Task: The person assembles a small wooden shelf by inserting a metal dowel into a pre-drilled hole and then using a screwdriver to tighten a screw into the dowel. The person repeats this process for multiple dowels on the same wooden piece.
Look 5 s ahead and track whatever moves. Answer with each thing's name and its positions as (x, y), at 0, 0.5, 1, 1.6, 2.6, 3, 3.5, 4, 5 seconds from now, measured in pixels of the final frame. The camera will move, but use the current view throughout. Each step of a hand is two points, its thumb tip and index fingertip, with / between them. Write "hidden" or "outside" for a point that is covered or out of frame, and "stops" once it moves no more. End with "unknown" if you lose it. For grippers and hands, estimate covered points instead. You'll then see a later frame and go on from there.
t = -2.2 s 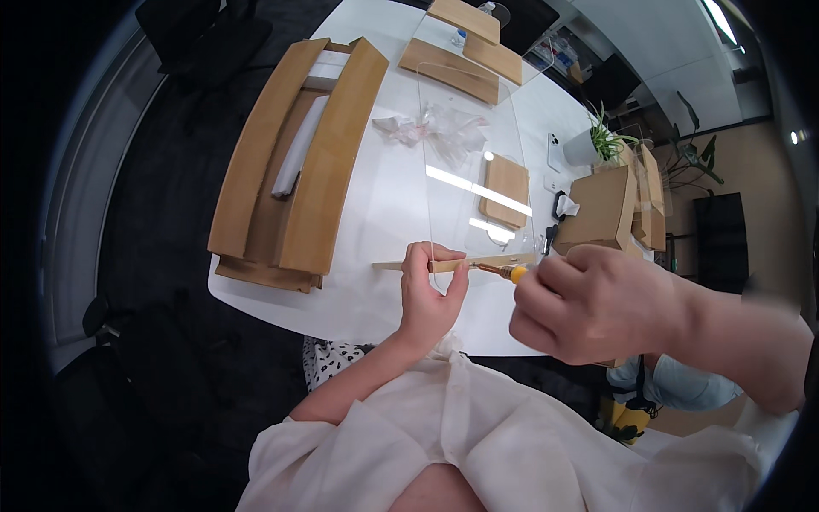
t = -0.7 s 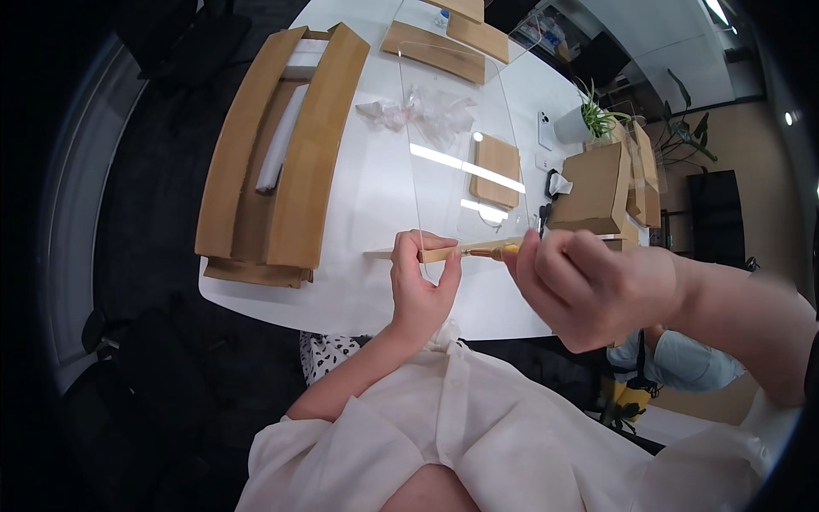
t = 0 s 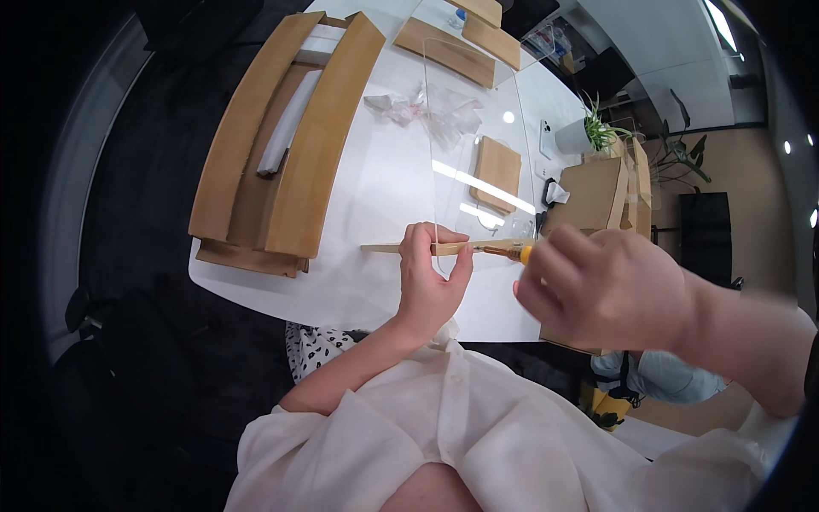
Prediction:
yellow and black screwdriver: (526, 255) (535, 259) (529, 255) (526, 259) (549, 254) (564, 231) (527, 235) (525, 238) (627, 256)
small wooden shelf board: (456, 247) (456, 255) (454, 247) (454, 246) (460, 255) (474, 253) (463, 246) (468, 245) (481, 247)
left hand: (466, 252)/(448, 243) (467, 256)/(450, 248) (466, 252)/(449, 244) (466, 248)/(450, 244) (463, 254)/(448, 248) (448, 253)/(436, 247) (428, 244)/(418, 236) (470, 270)/(484, 248) (475, 257)/(490, 244)
right hand: (560, 282)/(569, 276) (551, 272)/(567, 264) (556, 276)/(561, 263) (554, 281)/(561, 270) (563, 257)/(568, 266) (539, 238)/(537, 229) (503, 250)/(498, 239) (501, 254)/(498, 242) (657, 264)/(620, 244)

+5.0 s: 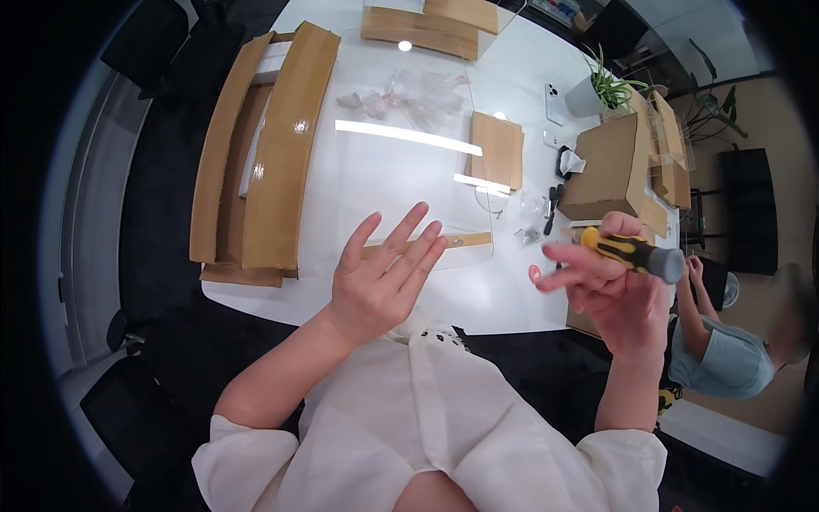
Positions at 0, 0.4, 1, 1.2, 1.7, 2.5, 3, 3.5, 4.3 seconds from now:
yellow and black screwdriver: (601, 243) (570, 238) (538, 251) (533, 252) (528, 261) (533, 255) (509, 266) (521, 264) (532, 258)
small wooden shelf board: (427, 244) (426, 245) (419, 248) (418, 249) (415, 246) (415, 250) stops
left hand: (421, 256)/(438, 239) (426, 254)/(443, 240) (426, 255)/(438, 241) (425, 255)/(439, 242) (425, 254)/(439, 239) (423, 259)/(442, 243) (431, 260)/(445, 246) stops
right hand: (649, 254)/(592, 225) (571, 255)/(573, 231) (531, 258)/(546, 234) (527, 262)/(529, 242) (502, 269)/(532, 248) (544, 281)/(560, 252) (548, 273)/(546, 270) (535, 282)/(554, 275) (558, 275)/(561, 251)

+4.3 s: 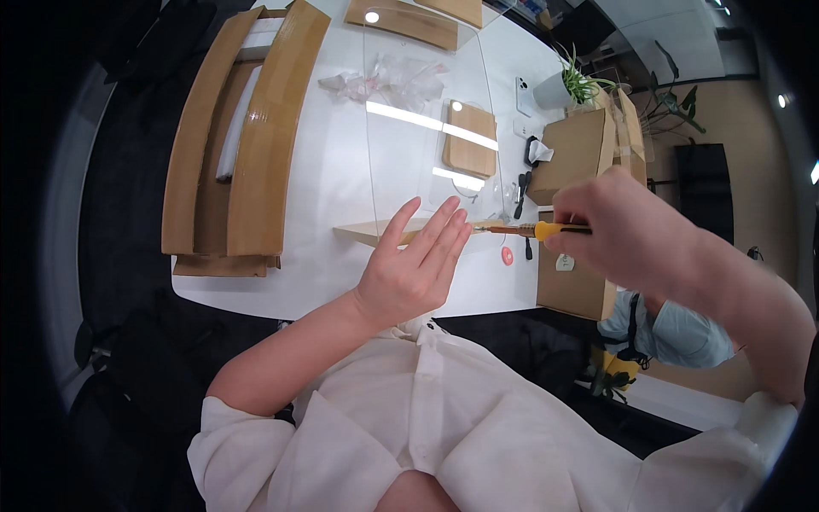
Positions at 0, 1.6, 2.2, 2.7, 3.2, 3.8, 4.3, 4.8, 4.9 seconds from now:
yellow and black screwdriver: (546, 230) (541, 230) (550, 227) (535, 224) (537, 227) (545, 235) (542, 236) (536, 244) (536, 241)
right hand: (571, 244)/(570, 225) (555, 251)/(556, 238) (558, 230)/(564, 234) (572, 241)/(564, 223) (565, 244)/(566, 236) (558, 252)/(562, 230) (562, 254)/(570, 251) (572, 258)/(562, 254) (574, 269)/(570, 257)

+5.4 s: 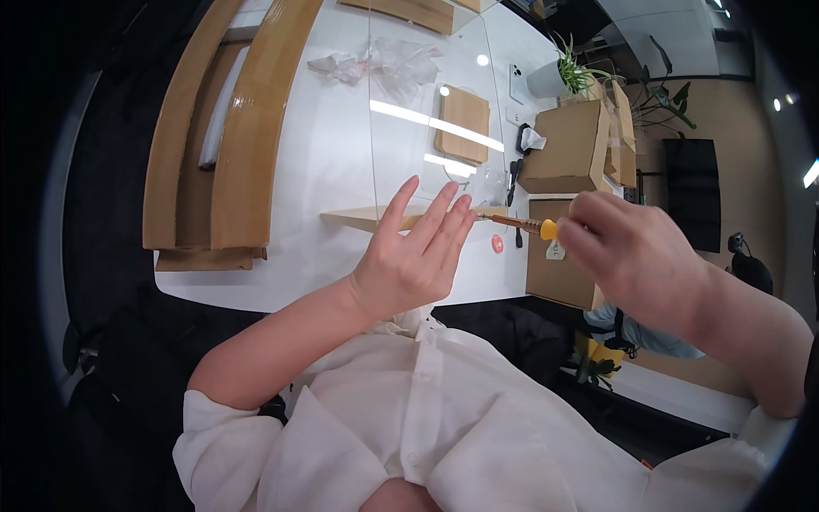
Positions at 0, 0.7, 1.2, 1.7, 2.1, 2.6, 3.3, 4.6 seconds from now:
right hand: (578, 246)/(588, 251) (568, 239)/(574, 219) (567, 241)/(577, 235) (575, 238)/(570, 233) (560, 243)/(567, 243) (566, 250)/(542, 236) (571, 235)/(554, 215) (555, 222)/(566, 237)

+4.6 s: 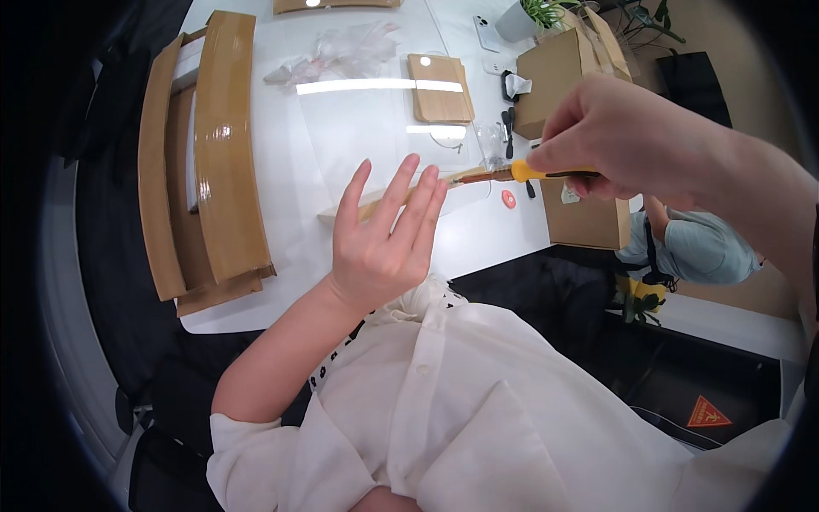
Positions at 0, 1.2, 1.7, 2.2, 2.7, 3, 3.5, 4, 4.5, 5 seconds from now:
yellow and black screwdriver: (525, 170) (498, 186) (512, 186) (511, 189) (497, 185) (515, 177) (497, 190) (517, 187) (477, 182) (519, 180)
clear acrylic panel: (376, 100) (369, 88) (367, 86) (371, 83) (375, 79) (372, 79) (372, 80) (368, 85) (370, 85) (363, 83)
right hand: (537, 167)/(557, 180) (557, 206)/(551, 190) (541, 208)/(544, 183) (540, 202)/(555, 209) (562, 207)/(565, 191) (523, 184)/(552, 210) (560, 203)/(565, 195) (519, 195)/(551, 216) (560, 192)/(543, 171) (531, 184)/(552, 201)

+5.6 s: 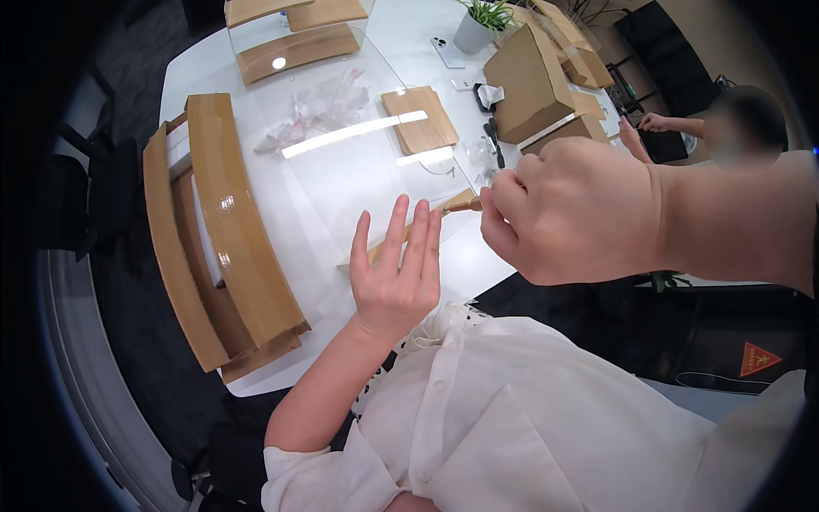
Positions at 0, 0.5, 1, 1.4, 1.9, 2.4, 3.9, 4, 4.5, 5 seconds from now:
yellow and black screwdriver: (477, 204) (496, 201) (500, 160) (478, 166) (481, 174) (484, 174) (485, 160) (483, 159) (485, 199) (473, 209)
clear acrylic panel: (349, 140) (347, 142) (353, 140) (348, 138) (356, 146) (371, 133) (348, 146) (347, 146) (352, 140) (355, 136)
left hand: (422, 231)/(432, 214) (423, 235)/(433, 217) (424, 242)/(433, 224) (409, 262)/(419, 240) outside unknown
right hand: (534, 218)/(525, 201) (516, 200)/(528, 196) (480, 207)/(502, 199) (448, 214)/(471, 201) (451, 217)/(473, 208) (450, 220)/(474, 209) (451, 207)/(473, 196) (451, 203)/(470, 193) (514, 207)/(486, 186) (540, 208)/(456, 197)

